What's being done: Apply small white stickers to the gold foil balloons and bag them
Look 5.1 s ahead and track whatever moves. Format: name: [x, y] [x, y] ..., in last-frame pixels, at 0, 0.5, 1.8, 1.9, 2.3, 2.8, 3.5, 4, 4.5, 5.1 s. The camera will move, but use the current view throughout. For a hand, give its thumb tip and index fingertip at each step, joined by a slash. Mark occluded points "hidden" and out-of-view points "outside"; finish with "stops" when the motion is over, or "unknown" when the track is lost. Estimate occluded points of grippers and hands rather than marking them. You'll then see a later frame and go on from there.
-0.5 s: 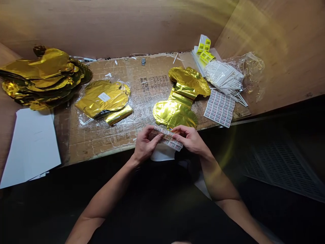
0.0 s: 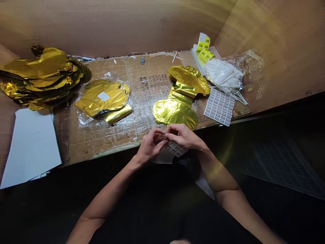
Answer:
white printed sticker sheet: [170, 151] [163, 147] [160, 141] [159, 141] [158, 141] [152, 139] [151, 140] [150, 140] [164, 153] [164, 136]
gold foil balloon: [176, 110] [176, 110] [176, 110] [176, 110] [176, 110] [176, 110] [176, 110] [174, 106] [182, 104] [191, 83]
left hand: [168, 141]/[164, 136] [163, 137]/[157, 132] [154, 135]/[147, 133] [153, 134]/[146, 132] [152, 133]/[146, 130] [147, 133]/[141, 129] [145, 134]/[141, 130] [144, 135]/[140, 131] [167, 138]/[172, 138] [160, 129]/[153, 127]
right hand: [164, 137]/[168, 139] [170, 140]/[172, 139] [172, 133]/[172, 131] [171, 134]/[171, 132] [173, 134]/[172, 135] [174, 124]/[174, 124] [172, 120]/[174, 123] [173, 119]/[177, 122] [184, 99]/[189, 104] [172, 128]/[168, 129]

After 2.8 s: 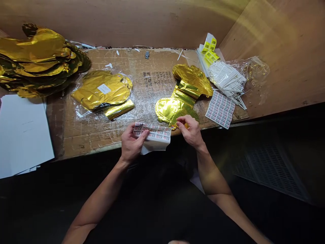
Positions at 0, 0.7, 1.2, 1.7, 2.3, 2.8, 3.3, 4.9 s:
white printed sticker sheet: [154, 138] [153, 138] [152, 138] [164, 152] [167, 135] [164, 138] [162, 137] [163, 153]
gold foil balloon: [177, 108] [177, 108] [177, 106] [186, 104] [196, 84] stops
left hand: [149, 131]/[143, 126] [148, 132]/[142, 127] [146, 132]/[142, 128] [169, 137]/[173, 138] [164, 128]/[156, 125] [160, 129]/[153, 124] [158, 131]/[149, 124] [166, 143]/[171, 142]
right hand: [178, 124]/[176, 124] [174, 120]/[176, 123] [175, 118]/[178, 122] [188, 99]/[193, 105] [176, 128]/[171, 128] [173, 133]/[169, 129] [171, 130]/[171, 131] [175, 120]/[177, 124]

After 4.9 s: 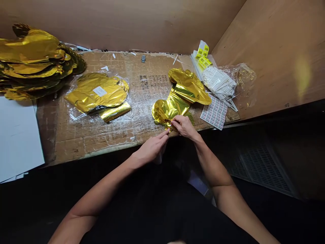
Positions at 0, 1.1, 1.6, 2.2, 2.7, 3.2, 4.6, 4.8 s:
white printed sticker sheet: [160, 155] [161, 141] [159, 156] [161, 153] [162, 141] [161, 142] [165, 142] [164, 145]
gold foil balloon: [172, 108] [190, 84] [190, 84] [190, 84] hidden hidden hidden hidden
gold foil balloon: hidden [173, 111] [173, 111] [171, 110] [190, 84] [190, 84] hidden hidden
left hand: [163, 145]/[168, 144] [161, 133]/[154, 126] [162, 141]/[169, 141] [163, 142]/[170, 139] [159, 134]/[153, 127] [161, 135]/[155, 127] [163, 138]/[159, 130] [163, 139]/[157, 129]
right hand: [171, 122]/[174, 126] [168, 135]/[163, 132] [170, 120]/[171, 121] [175, 113]/[177, 119] [164, 126]/[160, 126] [165, 132]/[164, 133] [186, 103]/[185, 104] [160, 131]/[157, 132]

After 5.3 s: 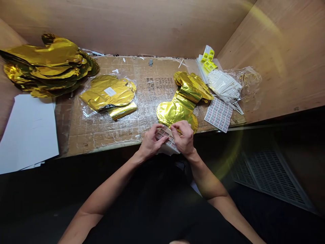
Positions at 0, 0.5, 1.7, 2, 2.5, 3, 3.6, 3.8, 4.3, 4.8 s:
white printed sticker sheet: [167, 142] [171, 143] [167, 151] [167, 151] [163, 133] [165, 141] stops
gold foil balloon: [177, 112] [177, 112] [176, 110] [176, 115] [193, 86] stops
left hand: [167, 137]/[164, 128] [169, 138]/[167, 129] [166, 143]/[175, 135] [167, 143]/[175, 132] [161, 127]/[153, 126] [160, 125]/[153, 128] [165, 132]/[159, 127] stops
right hand: [169, 128]/[168, 128] [176, 122]/[175, 122] [175, 123]/[178, 125] [184, 108]/[185, 112] [172, 133]/[173, 126] [178, 130]/[180, 136] [174, 132]/[170, 132] [172, 133]/[170, 132] stops

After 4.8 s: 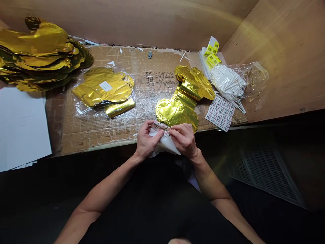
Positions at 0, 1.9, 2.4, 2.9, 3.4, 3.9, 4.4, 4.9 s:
white printed sticker sheet: [165, 140] [167, 140] [170, 140] [168, 140] [165, 153] [164, 153] [167, 141] [162, 137]
gold foil balloon: hidden [178, 110] [178, 110] [178, 110] [178, 110] [179, 115] [196, 83] [196, 83]
left hand: [164, 131]/[157, 124] [162, 132]/[156, 129] [166, 132]/[159, 133] [164, 131]/[160, 131] [166, 140]/[169, 144] [167, 141]/[169, 143] [164, 135]/[159, 131] [166, 135]/[161, 129]

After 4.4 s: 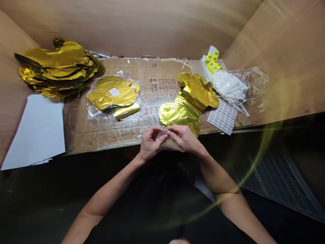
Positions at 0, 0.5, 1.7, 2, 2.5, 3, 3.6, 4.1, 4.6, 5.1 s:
white printed sticker sheet: [170, 142] [165, 138] [162, 159] [163, 157] [164, 155] [163, 153] [168, 152] [161, 137] [160, 140] [156, 146]
gold foil balloon: [180, 113] [180, 113] [180, 113] [180, 111] [180, 111] [186, 100] [193, 87] [182, 81] stops
left hand: [167, 136]/[162, 132] [169, 136]/[164, 131] [167, 142]/[176, 138] [166, 142]/[176, 138] [165, 143]/[176, 137] [163, 144]/[175, 136] [164, 143]/[175, 135] [155, 129]/[154, 122] [164, 130]/[162, 132] [161, 129]/[157, 135]
right hand: [169, 133]/[165, 132] [170, 134]/[165, 130] [176, 125]/[180, 131] [176, 126]/[179, 130] [175, 126]/[179, 128] unknown

